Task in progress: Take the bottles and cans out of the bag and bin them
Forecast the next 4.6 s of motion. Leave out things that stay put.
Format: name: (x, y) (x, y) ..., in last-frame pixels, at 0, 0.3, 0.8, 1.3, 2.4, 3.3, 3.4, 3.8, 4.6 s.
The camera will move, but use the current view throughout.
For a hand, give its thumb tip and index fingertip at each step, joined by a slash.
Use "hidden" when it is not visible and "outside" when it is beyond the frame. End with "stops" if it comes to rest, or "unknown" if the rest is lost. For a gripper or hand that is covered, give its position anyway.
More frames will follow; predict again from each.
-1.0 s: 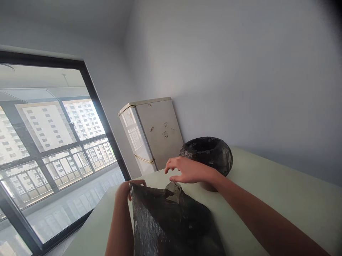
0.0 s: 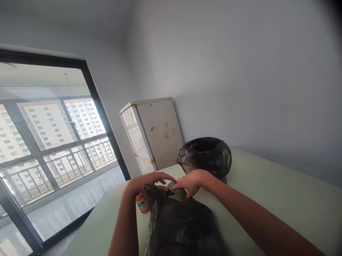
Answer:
black plastic bag: (181, 224) (181, 227) (181, 227) (179, 226) (187, 225) (185, 228) stops
clear bottle with teal cap: hidden hidden hidden hidden hidden hidden hidden (175, 194) (174, 158)
left hand: (168, 192)/(177, 181) (159, 196)/(173, 193) (152, 197)/(172, 192) (159, 200)/(172, 191) (166, 203)/(175, 199) (164, 202)/(173, 199) (164, 202)/(173, 198) (165, 201)/(173, 196) (169, 180)/(171, 159)
right hand: (192, 201)/(175, 193) (189, 213)/(186, 210) (199, 219)/(193, 211) (194, 206)/(184, 207) (189, 200)/(184, 212) (179, 203)/(168, 190) (184, 206)/(169, 190) (185, 204)/(170, 189) (178, 150)/(188, 141)

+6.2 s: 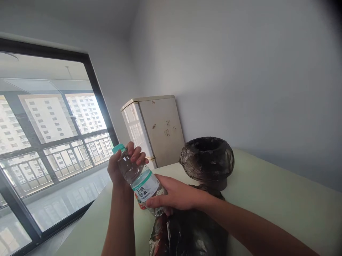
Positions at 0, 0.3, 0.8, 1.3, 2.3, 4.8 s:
clear bottle with teal cap: (141, 181) (142, 170) (125, 153) (136, 156) (141, 166) (118, 190)
left hand: (120, 153)/(126, 156) (134, 158)/(140, 147) (134, 146)/(122, 143) (145, 151)/(135, 148) (150, 160)/(143, 158) (119, 204)/(118, 195)
right hand: (147, 208)/(146, 192) (145, 195)/(147, 175) (159, 176)/(160, 163) (161, 179)/(160, 173) (161, 181)/(161, 177) (166, 183)/(169, 185)

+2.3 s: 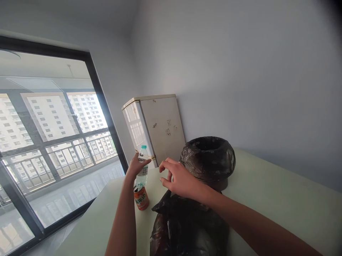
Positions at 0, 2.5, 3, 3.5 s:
clear bottle with teal cap: (142, 165) (119, 188) stops
left hand: (151, 159)/(144, 157) (120, 202)/(119, 193) unknown
right hand: (162, 180)/(162, 176) (167, 182)/(170, 184) (168, 183)/(170, 185) (198, 188)/(204, 189)

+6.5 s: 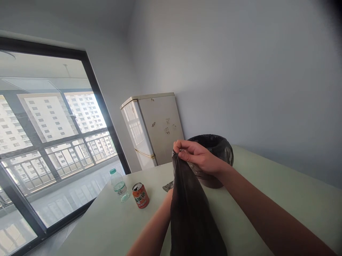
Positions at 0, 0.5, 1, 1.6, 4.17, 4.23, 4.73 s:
black plastic bag: (193, 212) (192, 212) (202, 207) (206, 212) (200, 214) (200, 214) (198, 208)
clear bottle with teal cap: hidden hidden hidden (163, 180) (101, 211) stops
right hand: (178, 153)/(182, 157) (177, 153)/(183, 155) (185, 151)/(192, 153) (196, 162)/(203, 158) (193, 170)/(198, 168) (193, 169)/(198, 168) (184, 155)/(190, 158)

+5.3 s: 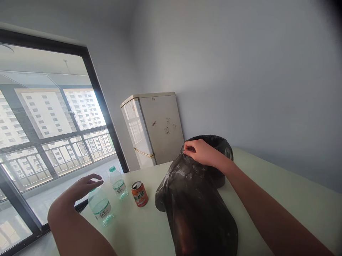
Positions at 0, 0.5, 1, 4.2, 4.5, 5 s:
black plastic bag: (198, 206) (198, 206) (198, 206) (206, 187) (203, 191) (205, 199)
orange soda can: hidden hidden hidden hidden (179, 183) (166, 150)
left hand: (105, 181)/(101, 182) (105, 181)/(101, 181) (102, 173)/(94, 171) unknown
right hand: (185, 152)/(189, 156) (184, 153)/(189, 157) (184, 153)/(188, 157) (210, 132)/(197, 128) (209, 136)/(198, 138) (204, 140)/(195, 142)

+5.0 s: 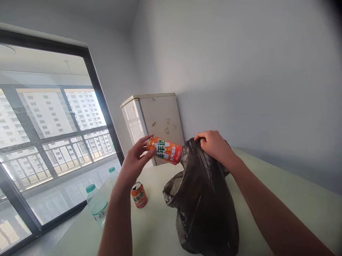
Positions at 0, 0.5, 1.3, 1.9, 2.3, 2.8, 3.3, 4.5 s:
orange soda can: (165, 151) (160, 152) (145, 199) (147, 198) (151, 202) (142, 207) (142, 207) (142, 210)
left hand: (156, 149)/(154, 138) (152, 150)/(151, 141) (149, 193)/(154, 177) (148, 196)/(156, 183) (146, 200)/(152, 188) (142, 202)/(142, 194) (143, 202)/(140, 195) (132, 187)/(132, 178)

